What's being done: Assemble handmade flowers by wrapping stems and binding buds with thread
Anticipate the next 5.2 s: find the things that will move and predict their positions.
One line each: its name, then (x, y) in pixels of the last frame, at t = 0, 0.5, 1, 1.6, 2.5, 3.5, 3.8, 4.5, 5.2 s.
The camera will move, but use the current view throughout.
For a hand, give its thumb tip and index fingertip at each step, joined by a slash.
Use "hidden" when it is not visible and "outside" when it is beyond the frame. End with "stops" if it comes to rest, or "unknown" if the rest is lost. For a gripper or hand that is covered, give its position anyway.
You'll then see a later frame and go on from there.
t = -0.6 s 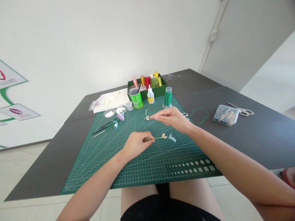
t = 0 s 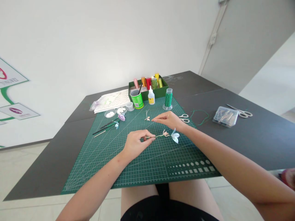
blue and peach flower sprig with green stem: (165, 134) (155, 123) (143, 115) (153, 128) (166, 137) (158, 123) (147, 115) (149, 117) (150, 120)
left hand: (154, 138)/(154, 139) (146, 129)/(147, 127) (139, 122)/(138, 121) (146, 131)/(146, 133) (154, 137)/(153, 138) (148, 130)/(149, 130) (141, 125)/(142, 123) (146, 126)/(146, 126) (145, 127)/(145, 127)
right hand: (153, 120)/(151, 121) (152, 130)/(152, 131) (156, 141)/(153, 142) (155, 136)/(150, 137) (154, 118)/(151, 119) (154, 125)/(152, 125) (153, 131)/(150, 131) (149, 125)/(144, 122) (149, 127)/(149, 132)

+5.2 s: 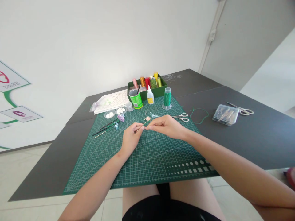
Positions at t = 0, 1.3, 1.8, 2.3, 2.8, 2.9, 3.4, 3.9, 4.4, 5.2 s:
blue and peach flower sprig with green stem: (148, 120) (166, 136) (147, 117) (124, 106) (115, 103) (123, 104) (146, 116) (145, 115) (160, 130) (162, 131)
left hand: (144, 127)/(144, 127) (156, 140)/(157, 142) (142, 126)/(143, 125) (124, 117)/(123, 116) (117, 114)/(115, 113) (123, 116)/(121, 114) (143, 126)/(143, 125) (142, 125)/(142, 124) (149, 135)/(151, 135) (151, 135)/(152, 134)
right hand: (147, 127)/(147, 132) (154, 117)/(150, 117) (153, 124)/(152, 126) (201, 91)/(200, 93) (239, 92)/(241, 85) (224, 88)/(218, 82) (144, 128)/(137, 122) (147, 126)/(145, 129) (151, 125)/(148, 127) (155, 127)/(151, 126)

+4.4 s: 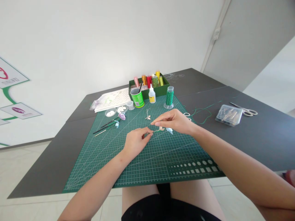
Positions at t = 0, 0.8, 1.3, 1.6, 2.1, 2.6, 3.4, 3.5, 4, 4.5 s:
blue and peach flower sprig with green stem: (162, 129) (165, 130) (160, 126) (152, 118) (145, 115) (153, 122) (167, 134) (166, 133) (155, 121) (151, 118)
left hand: (150, 134)/(153, 134) (153, 134)/(154, 134) (150, 130)/(152, 129) (147, 126)/(149, 124) (143, 123)/(143, 121) (151, 131)/(152, 132) (155, 135)/(155, 135) (154, 134)/(154, 135) (147, 127)/(148, 125) (146, 126)/(146, 123)
right hand: (154, 124)/(151, 126) (157, 126)/(153, 125) (156, 132)/(158, 134) (160, 113)/(162, 112) (148, 128)/(149, 130) (154, 127)/(151, 130) (155, 122)/(153, 123) (154, 123)/(153, 125) (155, 132)/(154, 133) (158, 139)/(156, 141)

